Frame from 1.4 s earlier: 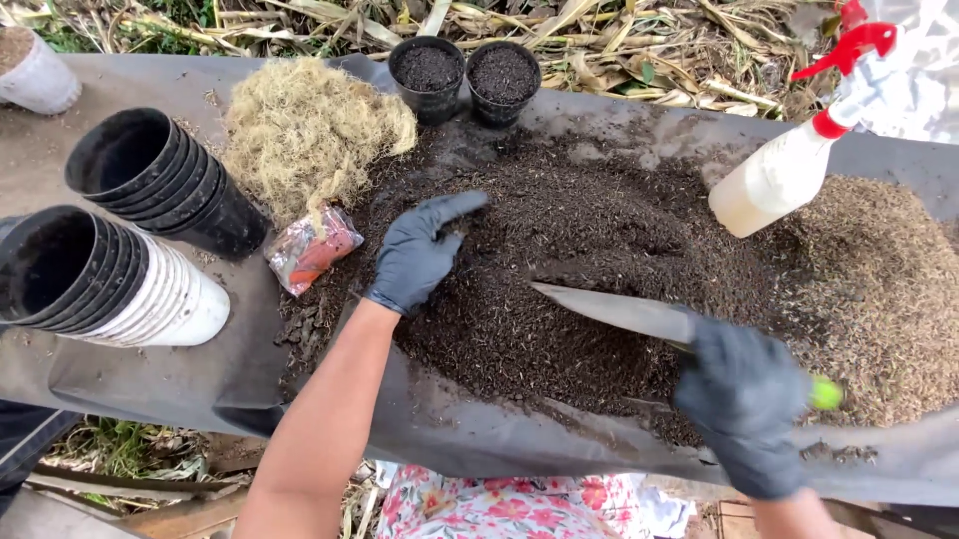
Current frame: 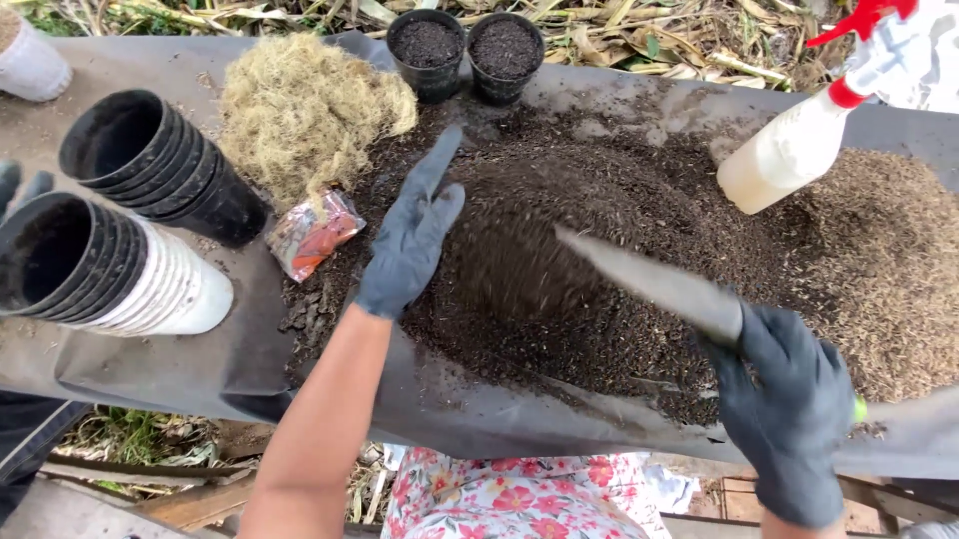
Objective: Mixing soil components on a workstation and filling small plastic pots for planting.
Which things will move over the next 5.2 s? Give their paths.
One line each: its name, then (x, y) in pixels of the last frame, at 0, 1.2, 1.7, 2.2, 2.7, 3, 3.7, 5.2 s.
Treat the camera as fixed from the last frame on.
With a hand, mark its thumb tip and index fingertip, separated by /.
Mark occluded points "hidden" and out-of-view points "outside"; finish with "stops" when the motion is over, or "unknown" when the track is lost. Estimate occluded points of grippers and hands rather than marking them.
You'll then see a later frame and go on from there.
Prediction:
metal garden trowel with green handle: (704, 305) (692, 140) (596, 139) (625, 205) (759, 234) (841, 288) (765, 273) (680, 144)
left hand: (460, 197)/(455, 136) (466, 171)/(442, 134) (440, 158)/(431, 147) (448, 162)/(472, 146) (493, 203)/(495, 165) (488, 203)/(493, 164) (488, 204)/(493, 165) (433, 166)/(392, 125)
right hand: (702, 328)/(731, 318) (705, 164)/(723, 169) (616, 163)/(607, 142) (675, 191)/(636, 166) (783, 243)/(794, 242) (851, 306)/(863, 322) (762, 304)/(754, 300) (696, 151)/(707, 172)

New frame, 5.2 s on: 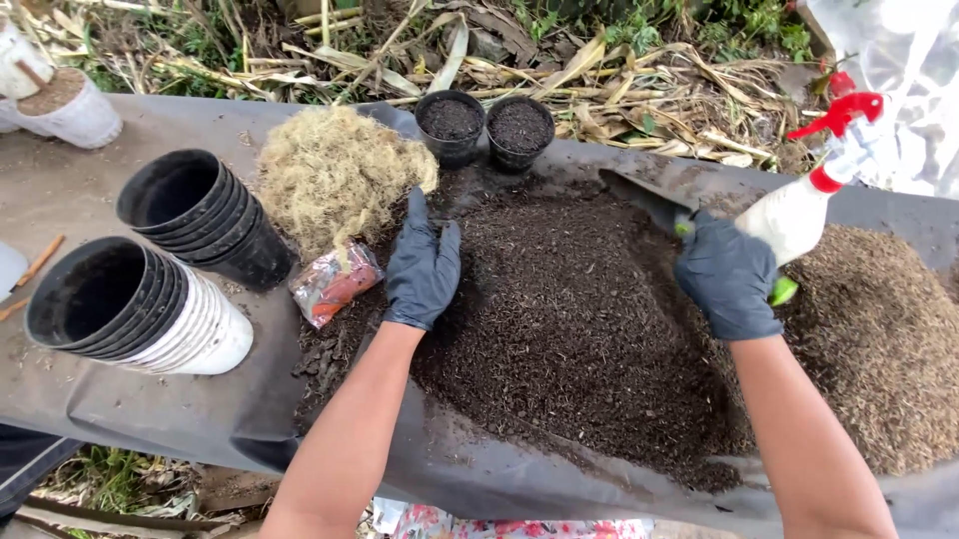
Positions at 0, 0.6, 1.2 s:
metal garden trowel with green handle: (677, 219) (662, 244) (782, 316)
pile of dark soil mix: (566, 317) (574, 336) (575, 327)
left hand: (452, 228)/(416, 190) (468, 228)/(466, 191) (492, 248)/(494, 228)
right hand: (692, 226)/(702, 245) (679, 250)/(698, 223) (819, 334)/(820, 316)

